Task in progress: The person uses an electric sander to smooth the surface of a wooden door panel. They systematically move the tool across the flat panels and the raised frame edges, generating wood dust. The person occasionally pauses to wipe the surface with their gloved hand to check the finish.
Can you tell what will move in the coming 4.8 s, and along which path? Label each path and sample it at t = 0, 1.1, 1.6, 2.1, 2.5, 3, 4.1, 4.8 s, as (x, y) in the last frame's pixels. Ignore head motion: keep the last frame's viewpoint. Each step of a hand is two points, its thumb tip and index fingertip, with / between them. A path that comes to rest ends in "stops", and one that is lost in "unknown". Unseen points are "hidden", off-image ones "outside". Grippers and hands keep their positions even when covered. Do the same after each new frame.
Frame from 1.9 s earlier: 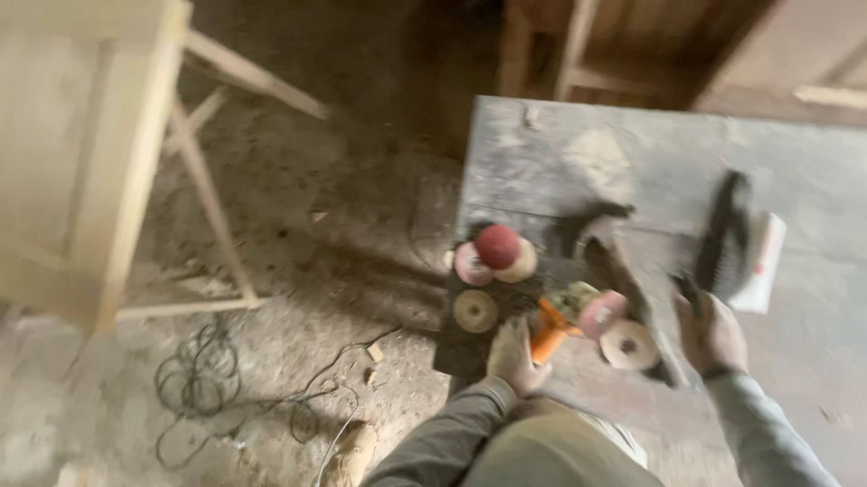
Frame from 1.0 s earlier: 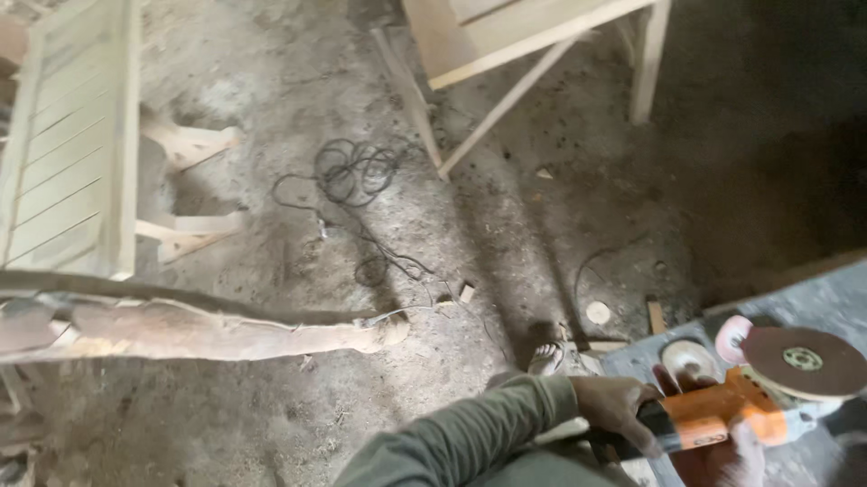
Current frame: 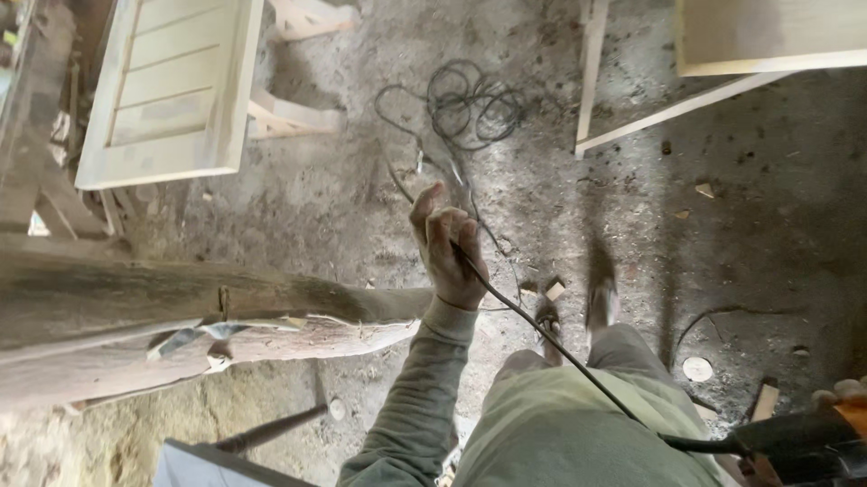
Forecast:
orange corded electric disc sander: (820, 440) (761, 156) (766, 77) (866, 16) outside outside outside outside
left hand: (467, 225)/(464, 224) (539, 209)/(543, 174) (702, 157)/(713, 120) (456, 212)/(453, 220) (472, 160)/(471, 155) (580, 39)/(564, 51) (536, 21)/(533, 31) outside
right hand: (736, 321)/(723, 293) (765, 151)/(761, 131) (773, 68)/(751, 73) outside/(840, 12) outside outside outside outside

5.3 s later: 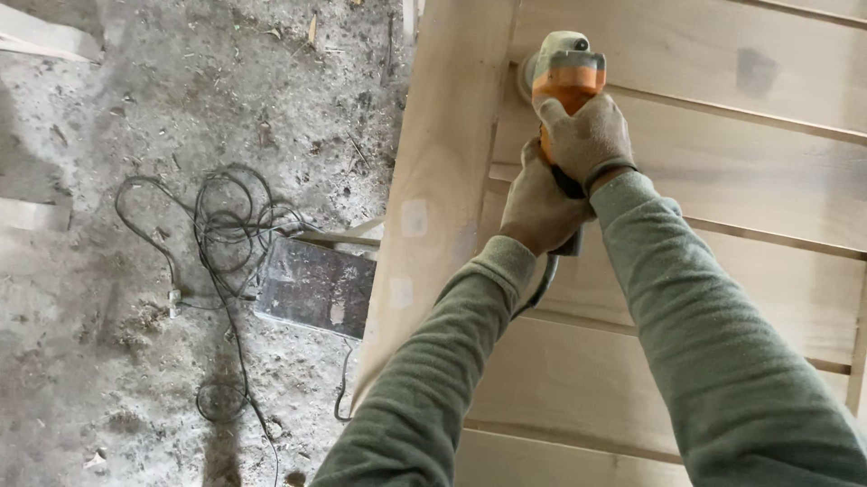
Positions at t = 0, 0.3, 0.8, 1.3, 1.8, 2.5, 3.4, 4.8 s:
orange corded electric disc sander: (566, 100) (565, 97) (556, 116) (547, 188) (587, 251) (774, 302) outside (858, 375)
left hand: (615, 200)/(544, 141) (613, 200)/(546, 140) (607, 220)/(535, 156) (604, 288)/(531, 218) (660, 362)/(573, 283) (866, 435)/(758, 336) outside/(864, 343) outside/(827, 392)
right hand: (546, 104)/(567, 119) (544, 103)/(570, 113) (537, 122)/(568, 129) (527, 193)/(568, 192) (560, 262)/(598, 258) (735, 313)/(762, 309) (829, 313)/(846, 316) (826, 378)/(831, 386)

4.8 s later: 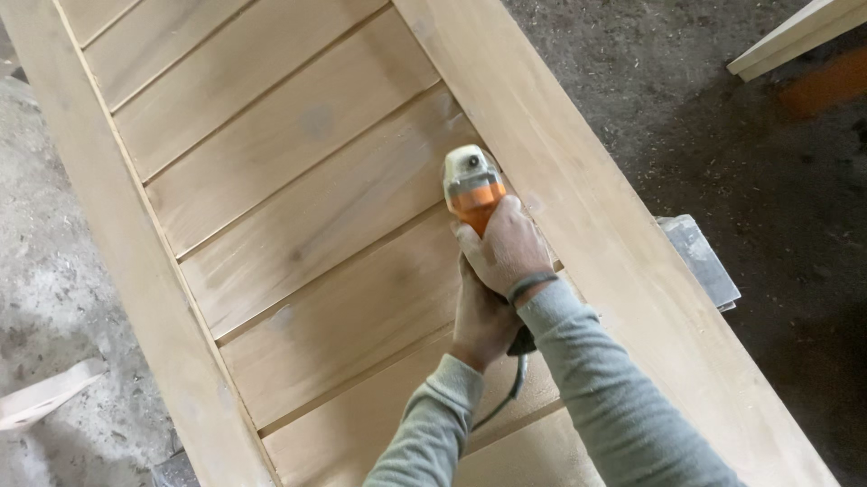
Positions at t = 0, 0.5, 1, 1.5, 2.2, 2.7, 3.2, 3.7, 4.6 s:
orange corded electric disc sander: (478, 206) (434, 122) (412, 133) (365, 162) (422, 134) (432, 133) (431, 110) (369, 156) (374, 155)
left hand: (544, 289)/(477, 234) (499, 204)/(445, 158) (481, 210)/(425, 167) (448, 217)/(401, 191) (490, 205)/(430, 167) (504, 216)/(440, 170) (506, 193)/(441, 142) (448, 223)/(387, 185) (451, 224)/(388, 190)
right hand: (462, 228)/(501, 218) (419, 145)/(464, 130) (401, 154)/(443, 138) (367, 192)/(405, 161) (413, 154)/(454, 139) (426, 158)/(466, 139) (422, 130)/(465, 110) (365, 177)/(405, 156) (372, 174)/(403, 154)

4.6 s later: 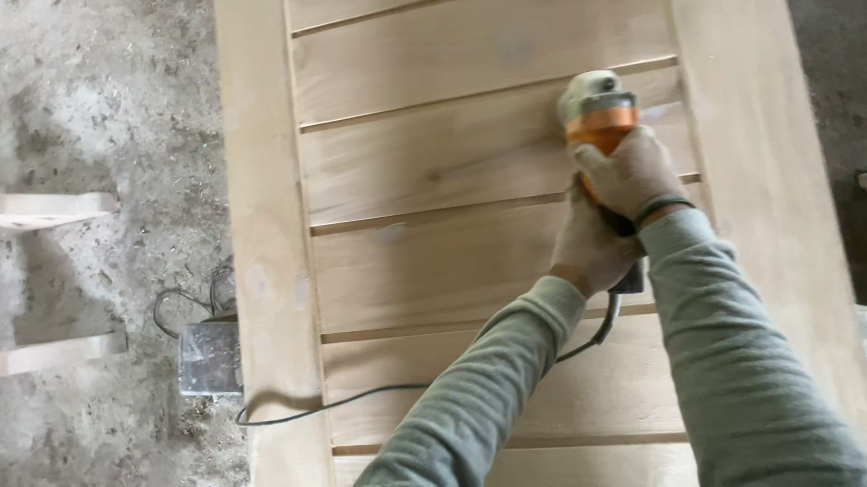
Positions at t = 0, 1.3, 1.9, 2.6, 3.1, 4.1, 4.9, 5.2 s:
orange corded electric disc sander: (601, 135) (504, 132) (697, 106) (646, 144) (549, 165) (339, 188) (573, 178) (443, 191)
left hand: (670, 236)/(592, 175) (579, 217)/(509, 170) (775, 216)/(677, 155) (704, 253)/(616, 181) (605, 270)/(536, 206) (402, 248)/(356, 219) (624, 284)/(559, 209) (495, 278)/(436, 226)
right hand: (585, 152)/(611, 148) (487, 156)/(528, 138) (668, 126)/(696, 119) (622, 159)/(642, 157) (528, 179)/(565, 173) (336, 213)/(382, 186) (555, 196)/(587, 191) (431, 214)/(475, 192)

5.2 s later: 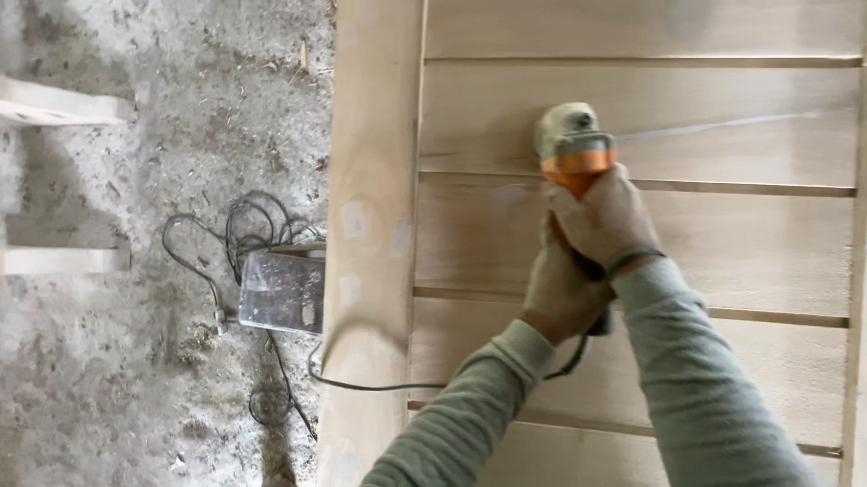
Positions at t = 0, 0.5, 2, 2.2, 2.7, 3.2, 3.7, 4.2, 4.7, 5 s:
orange corded electric disc sander: (577, 168) (511, 164) outside (829, 187) (696, 186) (704, 193) (563, 167) (583, 121) (864, 151) outside
left hand: (636, 272)/(560, 204) (587, 248)/(535, 206) outside/(820, 219) outside/(791, 223) (768, 304)/(696, 229) (772, 311)/(717, 244) (624, 263)/(572, 219) (655, 222)/(602, 166) outside/(819, 192) outside/(842, 204)
right hand: (553, 190)/(599, 175) (489, 193)/(536, 172) (823, 201)/(860, 205) (790, 203)/(814, 204) (663, 207)/(693, 198) (678, 222)/(694, 204) (538, 193)/(586, 178) (557, 151)/(604, 132) (820, 170)/(850, 164) (852, 176)/outside

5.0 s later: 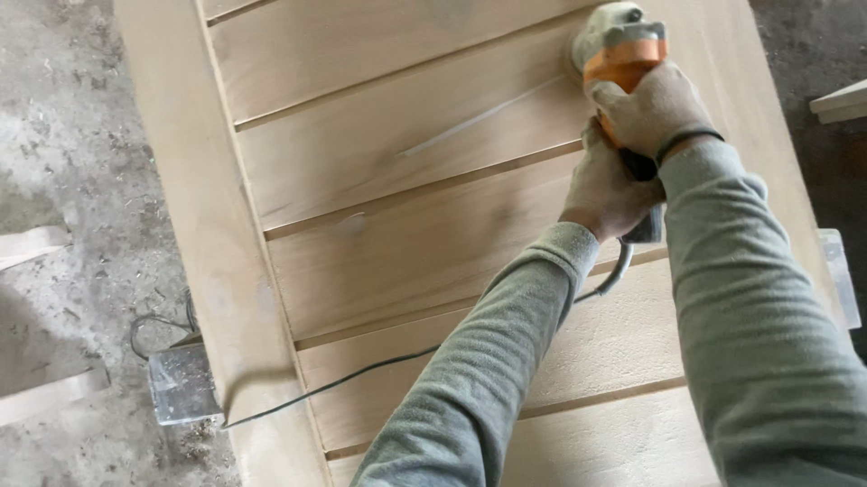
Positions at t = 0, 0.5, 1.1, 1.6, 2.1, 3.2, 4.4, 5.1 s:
orange corded electric disc sander: (625, 70) (528, 135) (485, 189) (609, 160) (381, 191) (273, 243) (436, 273) (631, 258)
left hand: (688, 180)/(600, 117) (595, 236)/(529, 176) (580, 273)/(524, 224) (661, 280)/(579, 200) (445, 279)/(386, 224) (311, 312)/(278, 274) (531, 346)/(460, 306) (739, 367)/(635, 296)
right hand: (600, 89)/(645, 81) (512, 158)/(530, 149) (471, 221)/(496, 180) (589, 181)/(615, 176) (371, 216)/(418, 187) (270, 268)/(314, 248) (426, 303)/(466, 277) (612, 287)/(652, 263)

